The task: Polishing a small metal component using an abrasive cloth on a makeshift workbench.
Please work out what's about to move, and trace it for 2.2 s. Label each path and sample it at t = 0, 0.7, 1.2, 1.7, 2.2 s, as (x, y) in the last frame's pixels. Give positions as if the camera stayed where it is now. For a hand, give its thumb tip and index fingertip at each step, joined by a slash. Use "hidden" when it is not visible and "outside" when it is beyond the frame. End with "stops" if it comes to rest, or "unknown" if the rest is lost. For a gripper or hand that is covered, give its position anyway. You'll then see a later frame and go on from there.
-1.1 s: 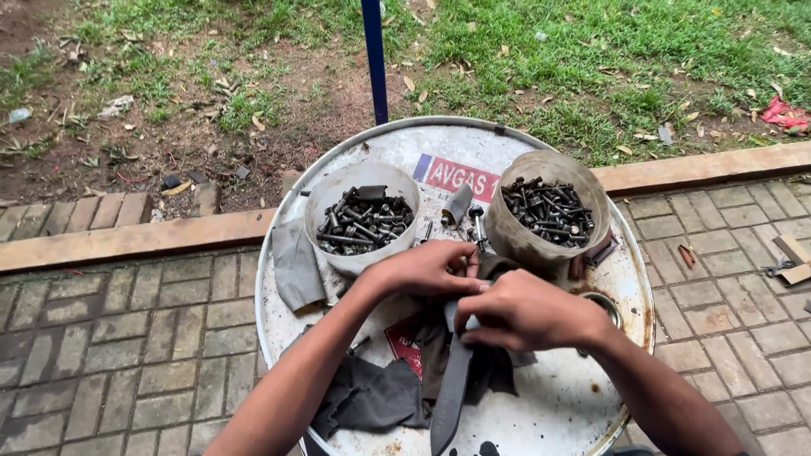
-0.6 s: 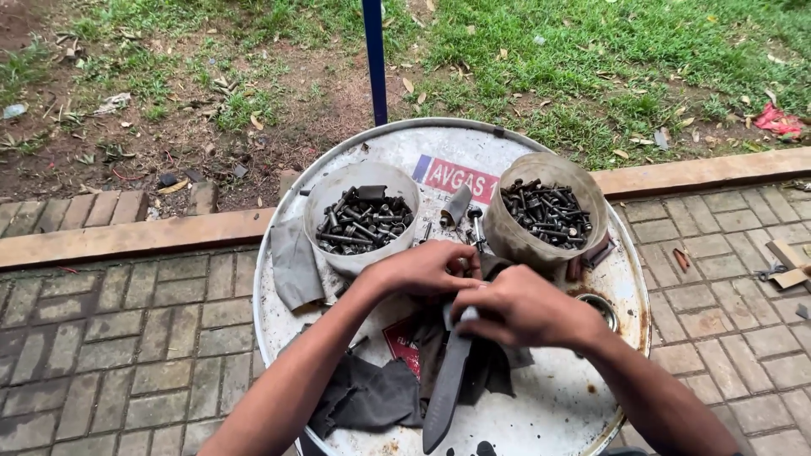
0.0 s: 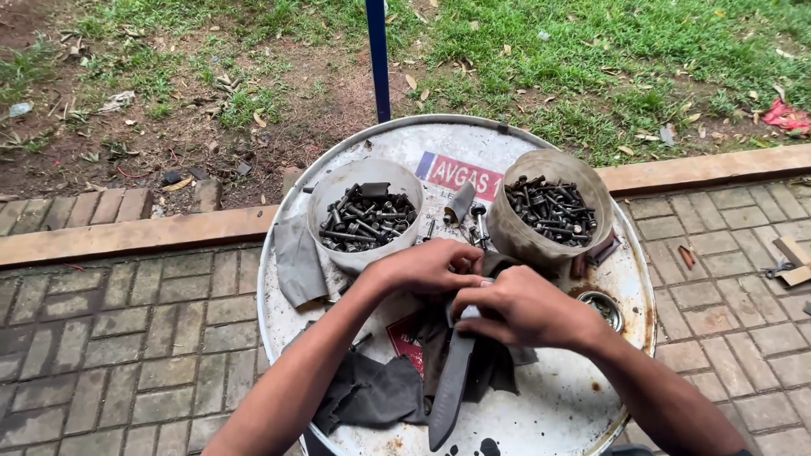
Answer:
right hand: (457, 324)/(461, 314) (456, 319)/(459, 308) (454, 309)/(457, 297) (465, 305)/(466, 294) (467, 305)/(464, 296)

